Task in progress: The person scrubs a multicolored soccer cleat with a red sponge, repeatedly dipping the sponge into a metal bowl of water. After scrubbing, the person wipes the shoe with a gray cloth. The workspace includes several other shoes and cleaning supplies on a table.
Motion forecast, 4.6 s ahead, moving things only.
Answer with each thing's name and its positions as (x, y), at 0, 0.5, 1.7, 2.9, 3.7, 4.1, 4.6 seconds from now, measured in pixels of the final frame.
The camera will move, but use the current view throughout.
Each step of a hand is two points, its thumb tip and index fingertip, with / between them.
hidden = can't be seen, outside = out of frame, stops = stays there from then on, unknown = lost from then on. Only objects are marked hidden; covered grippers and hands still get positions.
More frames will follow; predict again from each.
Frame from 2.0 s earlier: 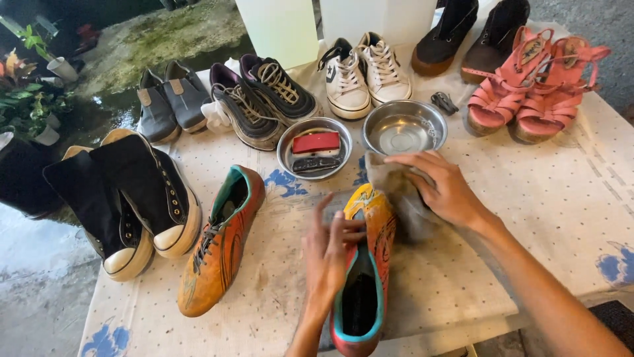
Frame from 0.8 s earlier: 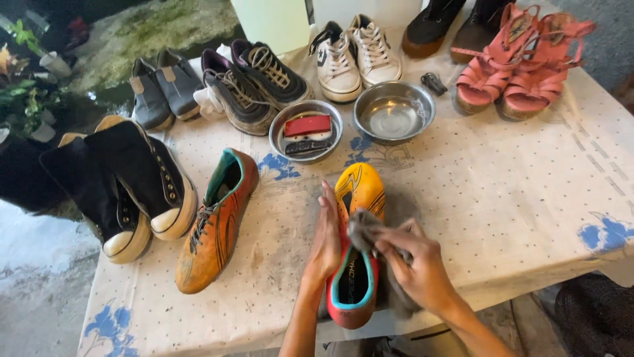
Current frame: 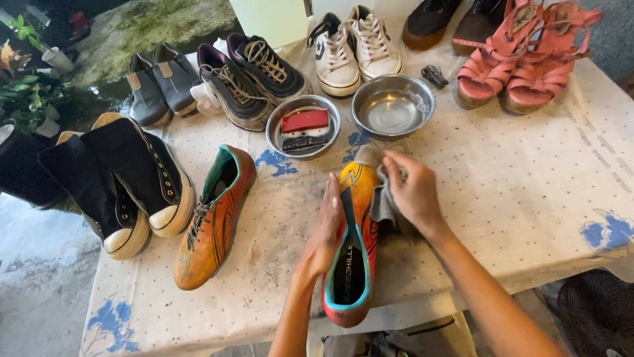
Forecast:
unlaced orange and red soccer cleat: (353, 242) (353, 241) (346, 233) (309, 225) (306, 219) (320, 218) (327, 226)
gray cloth: (382, 190) (379, 264) (379, 183) (352, 171) (313, 274) (320, 244) (309, 240)
left hand: (335, 202)/(330, 174) (320, 200)/(330, 174) (354, 278)/(332, 240) (247, 233)/(283, 229) (243, 229)/(278, 214) (244, 229)/(284, 211) (245, 236)/(289, 218)
right hand: (385, 163)/(385, 153) (382, 261)/(375, 255) (364, 205)/(368, 176) (356, 172)/(349, 157) (314, 281)/(305, 260) (326, 270)/(314, 251) (314, 260)/(301, 238)

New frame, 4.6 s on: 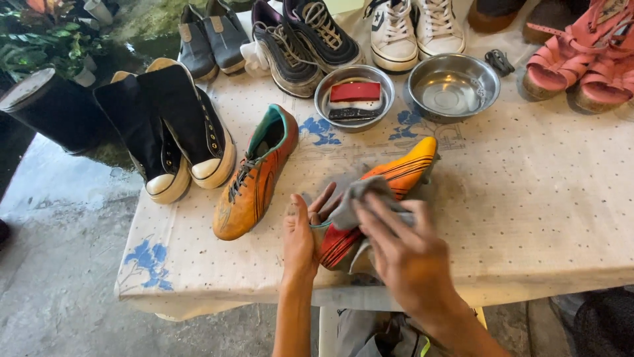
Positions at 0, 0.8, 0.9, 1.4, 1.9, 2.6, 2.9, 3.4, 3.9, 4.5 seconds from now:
unlaced orange and red soccer cleat: (374, 198) (367, 210) (362, 209) (361, 219) (362, 228) (383, 215) (372, 231) (402, 196) (404, 186) (392, 186)
gray cloth: (364, 206) (421, 185) (403, 203) (433, 247) (480, 179) (479, 215) (481, 254) (545, 214) (499, 190) (386, 210)
left hand: (295, 195)/(335, 186) (282, 196)/(330, 187) (282, 197)/(328, 187) (270, 201)/(322, 194) (270, 205)/(319, 199) (288, 197)/(342, 192) (264, 225)/(330, 204) (378, 261)/(353, 252) (340, 221)/(349, 174) (306, 215)/(326, 170)
right hand: (365, 226)/(356, 202) (428, 203)/(414, 179) (399, 221)/(386, 210) (432, 258)/(412, 239) (454, 202)/(473, 169) (460, 235)/(450, 212) (490, 275)/(478, 247) (555, 217)/(554, 197) (514, 195)/(514, 168) (393, 255)/(373, 232)

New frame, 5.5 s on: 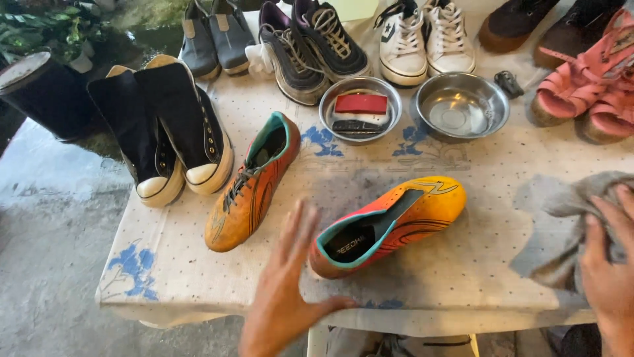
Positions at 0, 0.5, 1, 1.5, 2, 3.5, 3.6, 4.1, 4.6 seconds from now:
unlaced orange and red soccer cleat: (388, 224) (383, 224) (380, 188) (361, 211) (363, 210) (372, 213) stops
gray cloth: (577, 223) (575, 189) stops
red scrubbing sponge: (361, 104) (361, 104) (361, 104) (361, 104) (362, 102) (362, 101) (362, 102) (362, 104) (365, 90)
left hand: (360, 303)/(315, 205) (343, 263)/(307, 185) (353, 142)/(344, 95) (365, 189)/(359, 138) (363, 202)/(369, 154) (366, 206)/(382, 164) stops
right hand: (598, 216)/(593, 200) (451, 260)/(450, 175) (391, 262)/(392, 217) (466, 172)/(452, 174) (372, 99)/(371, 86) (364, 110)/(370, 98) (363, 112)/(368, 98) (364, 112)/(372, 99) (369, 102)/(378, 89)

